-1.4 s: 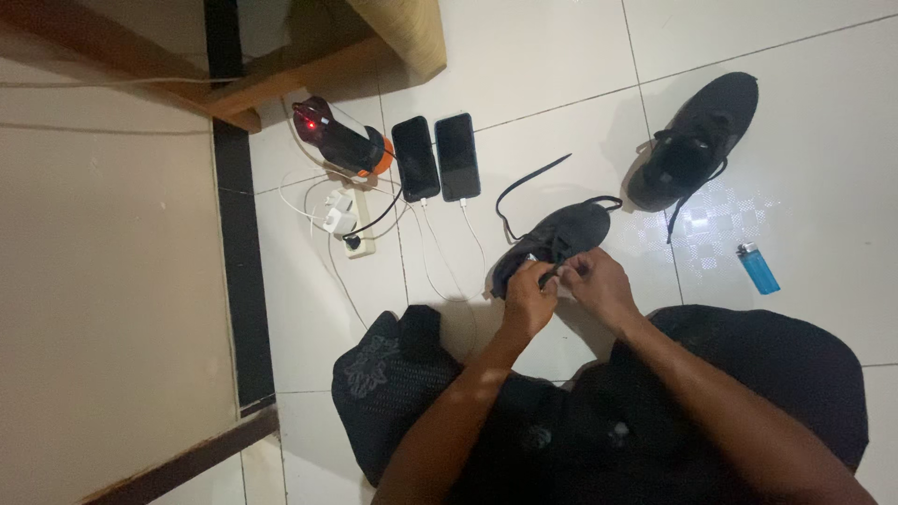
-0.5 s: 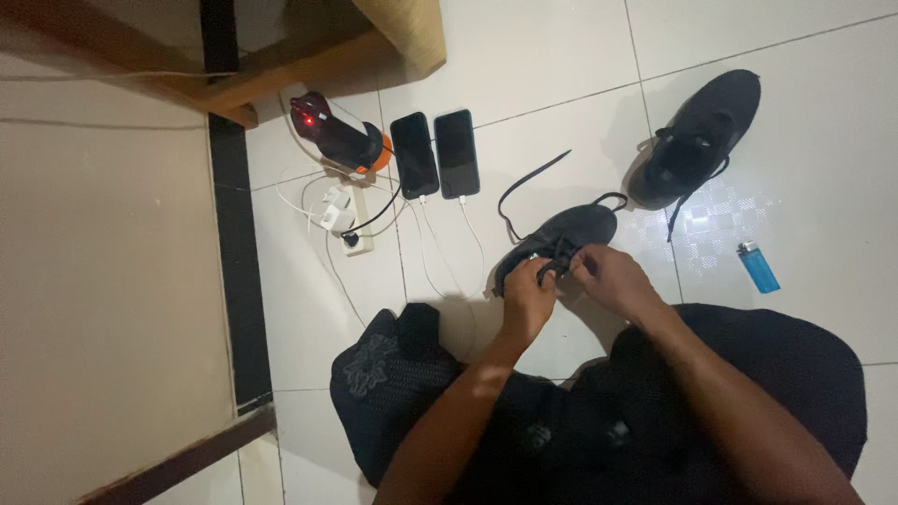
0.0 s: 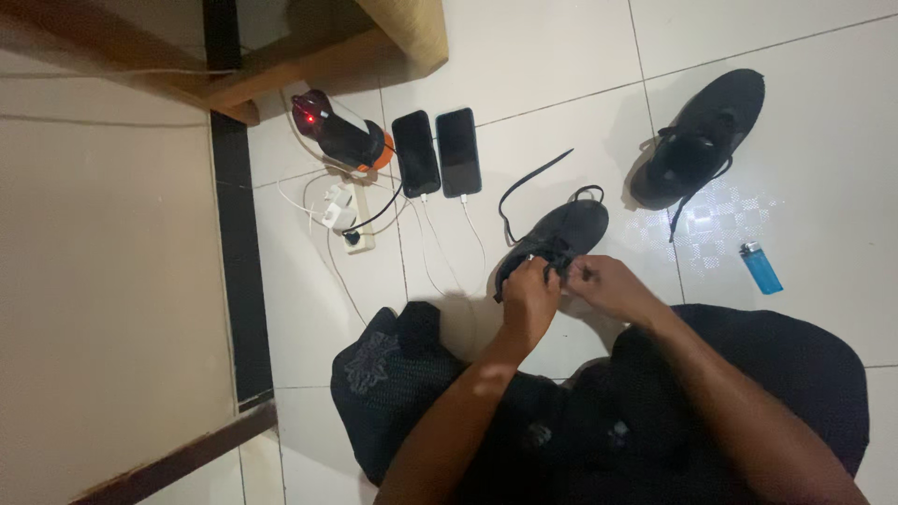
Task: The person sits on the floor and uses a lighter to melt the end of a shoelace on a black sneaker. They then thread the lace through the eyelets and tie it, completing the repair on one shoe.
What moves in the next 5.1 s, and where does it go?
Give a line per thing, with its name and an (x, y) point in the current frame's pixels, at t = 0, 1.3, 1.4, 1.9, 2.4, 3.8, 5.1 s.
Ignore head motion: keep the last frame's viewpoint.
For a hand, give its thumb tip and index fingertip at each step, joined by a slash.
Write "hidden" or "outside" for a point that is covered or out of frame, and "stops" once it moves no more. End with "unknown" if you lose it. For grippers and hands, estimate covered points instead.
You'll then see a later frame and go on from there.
black sneaker: (557, 244) (535, 246) (534, 244) (542, 248) (538, 242) (535, 258) (546, 261)
left hand: (553, 273)/(545, 276) (508, 256)/(498, 244) (509, 256)/(499, 244) (526, 260)/(515, 246) (541, 268)/(540, 258) (548, 272)/(551, 278) (489, 241)/(493, 246)
right hand: (570, 278)/(577, 289) (574, 272)/(570, 265) (590, 279)/(590, 275) (570, 270)/(572, 254) (569, 252)/(563, 270) (561, 272)/(566, 277) (605, 243)/(591, 241)

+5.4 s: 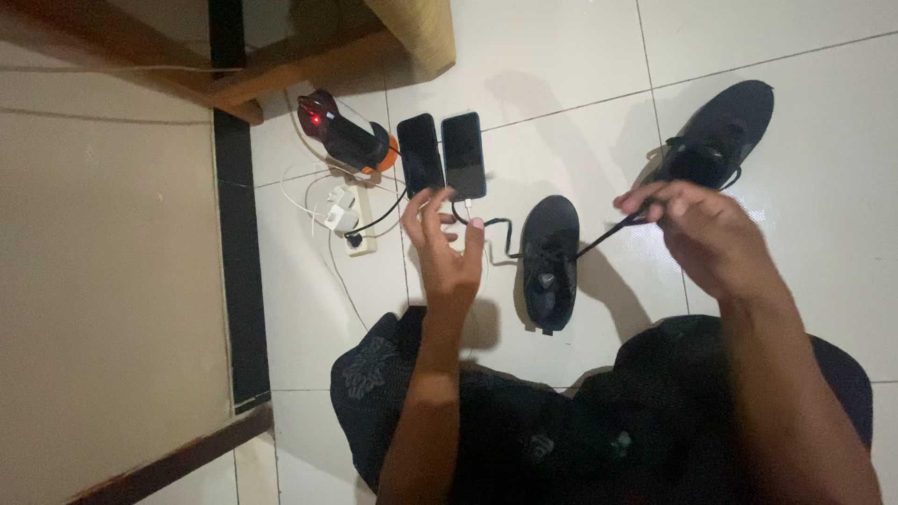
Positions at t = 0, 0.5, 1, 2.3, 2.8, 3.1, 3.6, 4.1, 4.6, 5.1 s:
black shoelace: (578, 252) (582, 256) (539, 257) (536, 258) (537, 258) (535, 257) (537, 257) (535, 254) (534, 255) (540, 250)
left hand: (473, 226)/(458, 206) (541, 273)/(532, 267) (527, 267)/(532, 261) (529, 269)/(533, 257) (533, 266)/(533, 256) (526, 266)/(527, 257) (531, 262)/(526, 254) (522, 264)/(525, 253) (528, 263)/(527, 253) (533, 255)/(533, 244)
right hand: (671, 204)/(653, 224) (661, 193)/(666, 171) (550, 260)/(551, 259) (542, 262)/(546, 259) (544, 264)/(548, 261) (546, 264)/(547, 256) (547, 264)/(548, 260) (544, 259)/(546, 255) (540, 260)/(545, 254) (548, 248)/(549, 242)

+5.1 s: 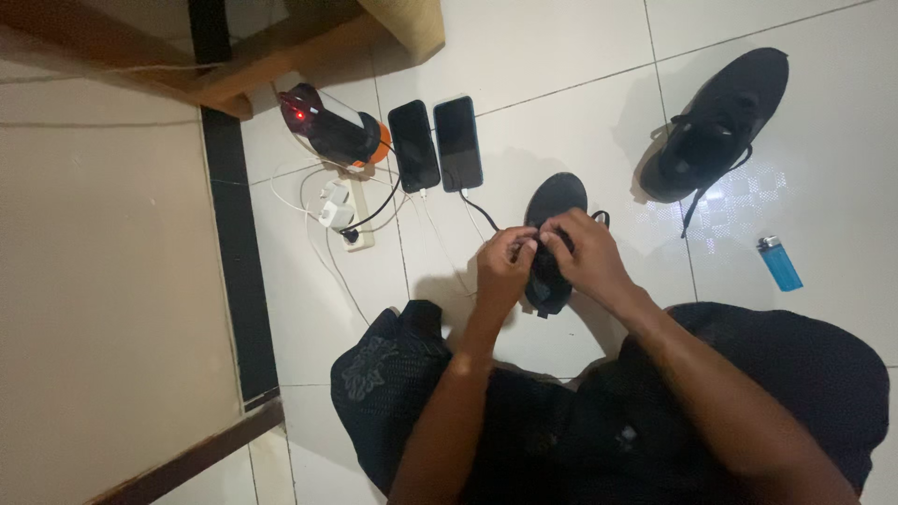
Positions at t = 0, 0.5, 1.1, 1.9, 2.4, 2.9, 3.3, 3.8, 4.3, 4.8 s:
right hand: (545, 236)/(546, 230) (544, 250)/(544, 240) (545, 248)/(544, 237) (548, 242)/(546, 238) (545, 246)/(545, 241) (553, 249)/(556, 245) (545, 252)/(546, 244) (541, 251)/(544, 242) (539, 249)/(547, 245) (542, 251)/(549, 248)

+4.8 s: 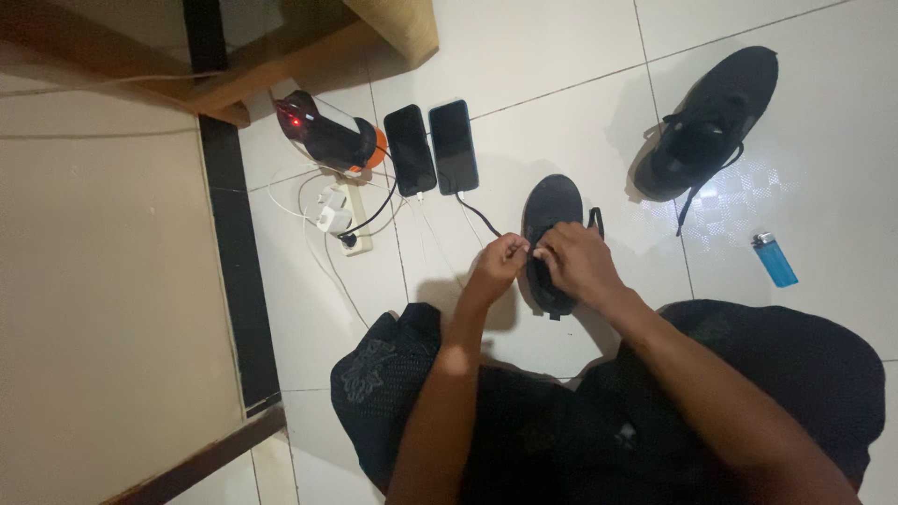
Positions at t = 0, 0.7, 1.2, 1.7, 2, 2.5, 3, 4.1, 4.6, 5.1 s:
left hand: (527, 247)/(529, 248) (525, 250)/(530, 247) (528, 253)/(529, 251) (532, 255)/(535, 254) (532, 252)/(536, 256) (530, 254)/(530, 263) (435, 268)/(431, 274) (489, 279)/(487, 279) (500, 268)/(501, 263) (523, 233)/(522, 251)
right hand: (537, 253)/(544, 249) (540, 259)/(544, 257) (547, 262)/(547, 251) (550, 258)/(550, 259) (546, 255)/(547, 253) (547, 291)/(564, 244) (555, 271)/(588, 223) (594, 257)/(601, 238) (586, 261)/(602, 233) (581, 266)/(589, 243)

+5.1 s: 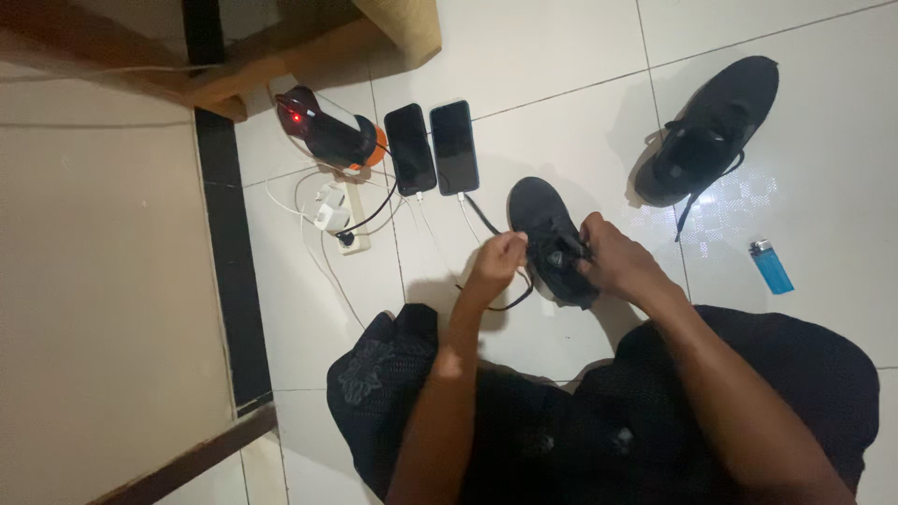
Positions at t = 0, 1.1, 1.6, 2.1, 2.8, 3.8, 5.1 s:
black sneaker: (553, 243) (561, 264) (560, 265) (560, 265) (556, 256) (550, 251) (554, 244)
black shoelace: (526, 262) (580, 225) (555, 230) (548, 240) (572, 260) (568, 254) (558, 247)
left hand: (525, 235)/(524, 254) (568, 261)/(548, 210) (531, 240)/(531, 216) (548, 240)/(553, 234) (566, 263)/(563, 263) (566, 259)/(563, 256) (532, 254)/(528, 237)
right hand: (582, 270)/(591, 247) (610, 193)/(592, 217) (587, 209)/(573, 214) (557, 235)/(547, 231) (595, 264)/(595, 254) (585, 251)/(583, 265) (593, 258)/(591, 244)

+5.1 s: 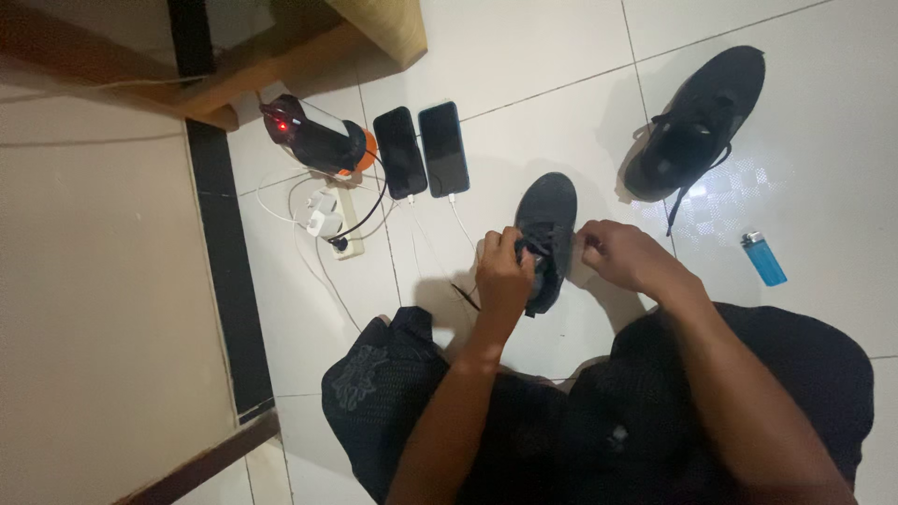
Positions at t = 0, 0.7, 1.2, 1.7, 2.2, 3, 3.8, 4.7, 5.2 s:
black shoelace: (550, 243) (568, 243) (567, 235) (546, 241) (543, 239) (549, 244) (558, 244) (525, 234) (524, 239)
left hand: (523, 251)/(519, 234) (511, 248)/(501, 225) (523, 250)/(509, 227) (500, 240)/(504, 246) (497, 225)/(489, 223) (531, 257)/(514, 240) (521, 252)/(518, 245) (512, 235)/(517, 224) (517, 237)/(521, 238)
right hand: (584, 253)/(583, 239) (647, 234)/(641, 231) (682, 188)/(678, 163) (570, 248)/(575, 253) (593, 222)/(577, 231) (562, 259)/(573, 265) (606, 193)/(589, 195) (536, 242)/(534, 233) (531, 247)/(527, 236)

